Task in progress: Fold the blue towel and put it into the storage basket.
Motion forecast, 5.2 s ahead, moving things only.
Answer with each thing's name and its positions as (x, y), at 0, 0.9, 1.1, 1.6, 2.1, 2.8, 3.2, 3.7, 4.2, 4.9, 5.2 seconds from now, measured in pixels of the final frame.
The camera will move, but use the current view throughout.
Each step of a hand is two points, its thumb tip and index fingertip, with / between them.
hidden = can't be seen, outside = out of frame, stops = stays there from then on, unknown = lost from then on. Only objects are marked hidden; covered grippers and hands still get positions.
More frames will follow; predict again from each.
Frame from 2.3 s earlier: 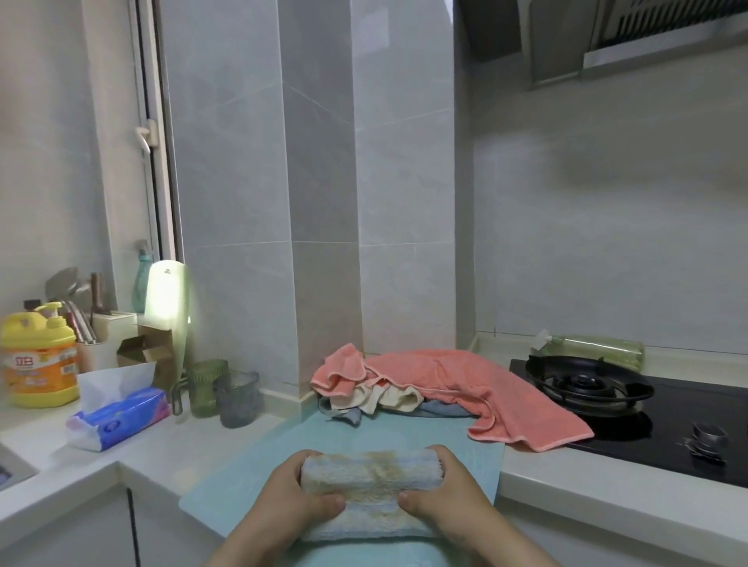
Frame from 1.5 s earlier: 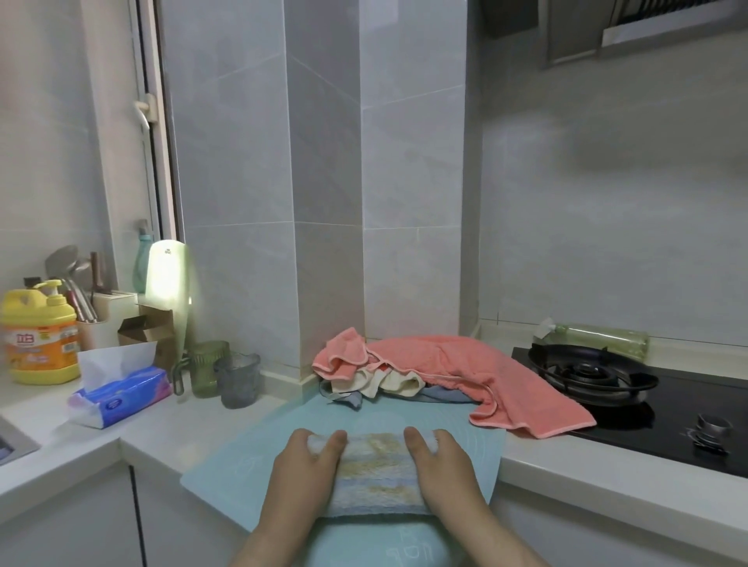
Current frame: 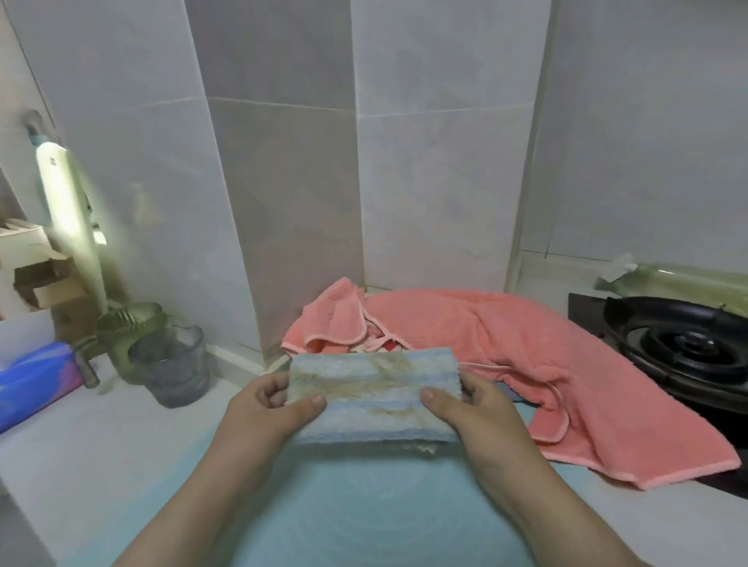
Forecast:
light blue striped towel: (374, 395) (709, 136) outside hidden hidden hidden hidden hidden hidden hidden hidden
left hand: (327, 412)/(317, 380) (531, 204)/(569, 163) outside unknown
right hand: (422, 396)/(417, 374) outside outside unknown

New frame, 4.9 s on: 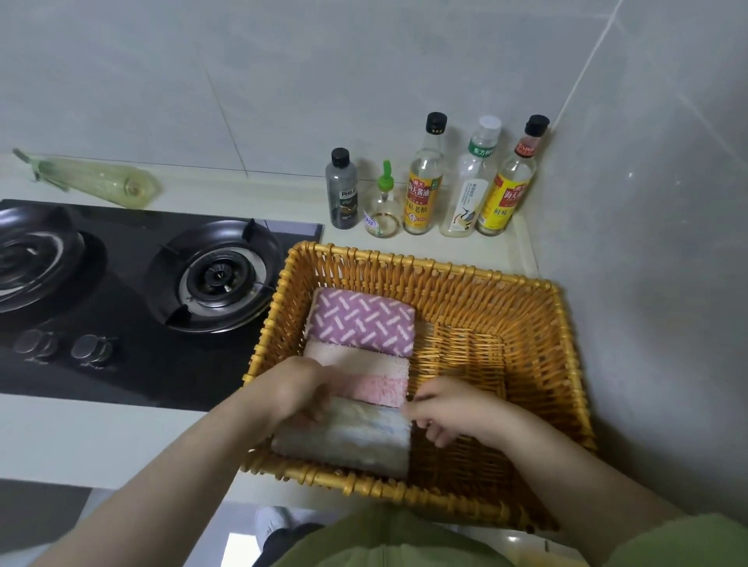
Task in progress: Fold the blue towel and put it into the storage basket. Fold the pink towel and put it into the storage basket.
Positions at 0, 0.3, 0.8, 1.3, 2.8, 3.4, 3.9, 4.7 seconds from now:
left hand: (341, 369)/(335, 399) (356, 387)/(344, 428) (348, 384)/(350, 365) (361, 371)/(344, 325) (299, 426)/(350, 344) (310, 400)/(350, 341) (199, 301)/(175, 242) unknown
right hand: (398, 412)/(406, 413) (363, 426)/(367, 445) (367, 411)/(372, 389) (359, 440)/(376, 364) (375, 464)/(377, 361) (375, 456)/(375, 356) (313, 326)/(314, 302) outside

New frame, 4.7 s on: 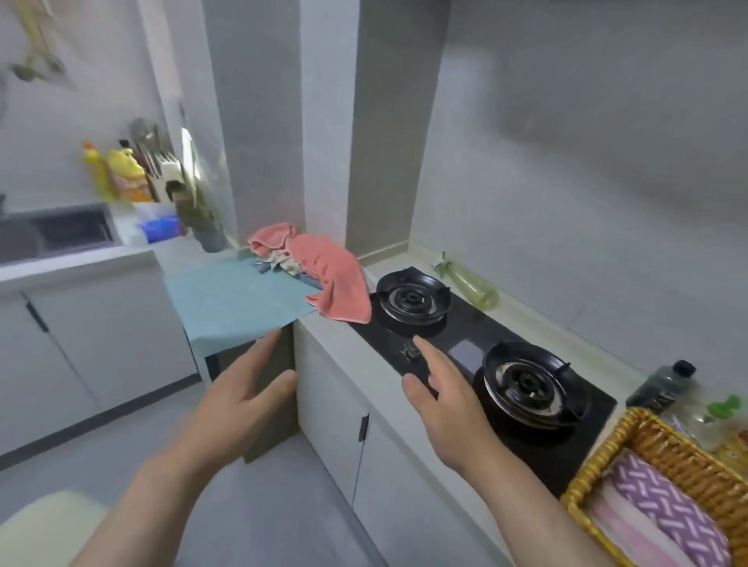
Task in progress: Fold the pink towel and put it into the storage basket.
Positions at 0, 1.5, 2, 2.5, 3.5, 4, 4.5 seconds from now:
large coral pink towel: (321, 264) (321, 264) (321, 264) (332, 269) (324, 268) (268, 287) (232, 293)
left hand: (291, 374)/(283, 320) (257, 230)/(257, 227) (258, 215)/(267, 224) (251, 243)/(259, 239) (263, 236)/(277, 240) (215, 265)/(225, 250) (173, 260)/(184, 246)
right hand: (403, 371)/(413, 330) (303, 252)/(299, 240) (297, 248)/(306, 247) (297, 261)/(298, 265) (274, 259)/(269, 261) (196, 290)/(189, 288) (217, 295)/(240, 304)

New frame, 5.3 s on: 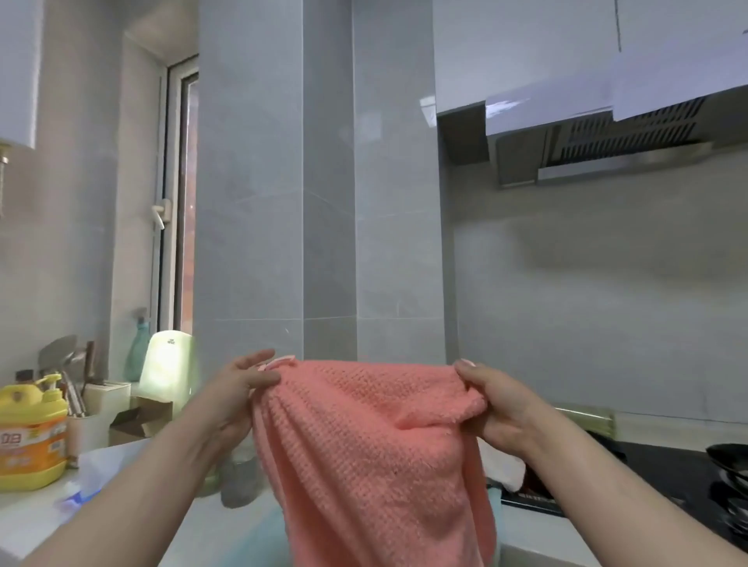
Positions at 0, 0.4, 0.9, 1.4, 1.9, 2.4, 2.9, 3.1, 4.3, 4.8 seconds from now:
large coral pink towel: (374, 462) (368, 438) (376, 425) (381, 413) (374, 404) (387, 453) (372, 512) (377, 532) outside (367, 566)
left hand: (283, 380)/(283, 352) (246, 321)/(252, 300) (221, 303)/(236, 315) (246, 320)/(251, 311) (252, 284)/(256, 296) (280, 367)/(275, 381) (290, 464)/(293, 467) (304, 498)/(300, 474) outside outside
right hand: (449, 365)/(440, 366) (475, 335)/(466, 327) (488, 311)/(473, 290) (508, 308)/(501, 312) (497, 286)/(491, 298) (473, 360)/(486, 375) (450, 459)/(454, 459) (442, 485)/(436, 467) outside outside

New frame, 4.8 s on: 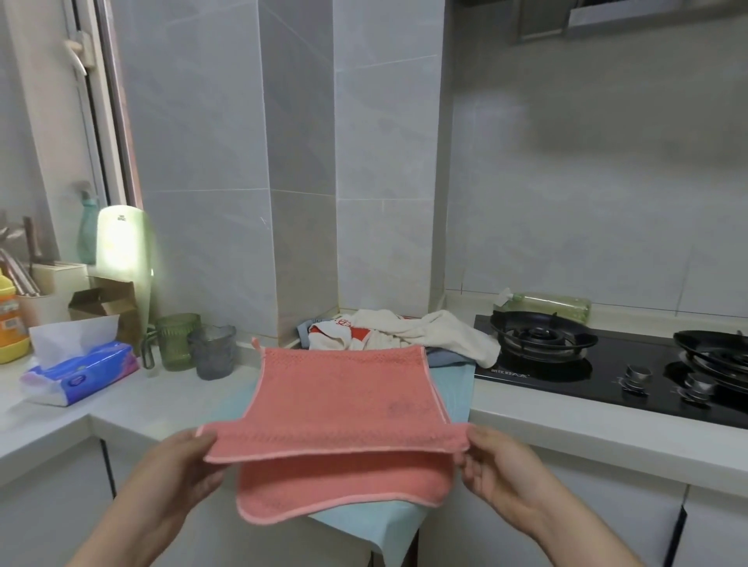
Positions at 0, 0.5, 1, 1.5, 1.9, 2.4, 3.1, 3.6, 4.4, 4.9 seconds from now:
large coral pink towel: (342, 427) (345, 432) (344, 430) (344, 420) (344, 410) (344, 329) (349, 346) (342, 366) (342, 334) (350, 307)
left hand: (217, 437)/(229, 433) (243, 494)/(243, 496) (235, 481)/(233, 486) (228, 458)/(232, 457) (215, 454)/(198, 443) (233, 314)/(233, 293) (208, 213)/(226, 219) (234, 270)/(245, 284) (233, 212)/(248, 226) (228, 190)/(237, 206)
right hand: (461, 435)/(453, 436) (469, 473)/(457, 475) (446, 473)/(430, 478) (460, 463)/(462, 468) (479, 436)/(472, 414) (453, 315)/(443, 297) (461, 212)/(455, 229) (435, 269)/(424, 273) (456, 209)/(442, 228) (473, 180)/(456, 199)

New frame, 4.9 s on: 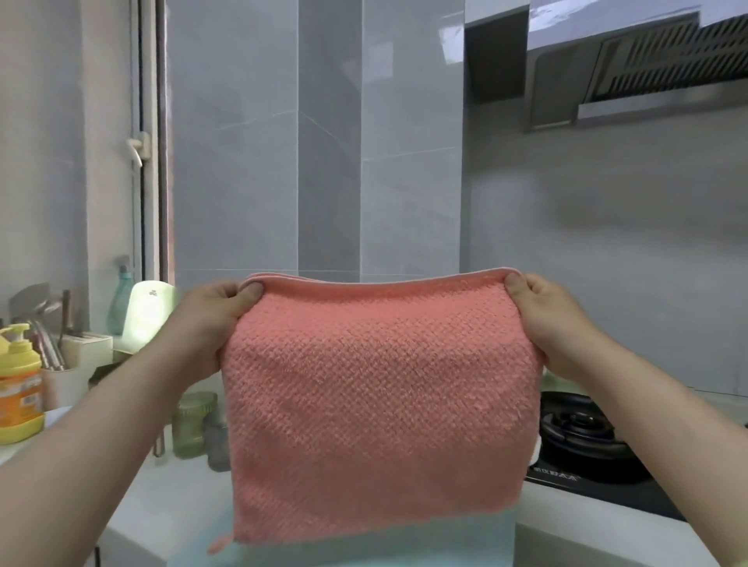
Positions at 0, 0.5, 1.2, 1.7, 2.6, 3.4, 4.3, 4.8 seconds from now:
large coral pink towel: (381, 407) (377, 448) (374, 495) (371, 540) (372, 555) (372, 552) (372, 533) (378, 535)
left hand: (261, 283)/(268, 298) (276, 347)/(287, 355) (285, 409)/(292, 411) (240, 531)/(249, 526) outside (279, 488)/(271, 505) (269, 508)/(276, 492) (259, 525)/(274, 488)
right hand: (507, 271)/(491, 291) (465, 338)/(458, 352) (464, 408)/(454, 404) (484, 531)/(474, 524) outside (463, 492)/(464, 497) (469, 492)/(467, 478) (501, 529)/(469, 500)

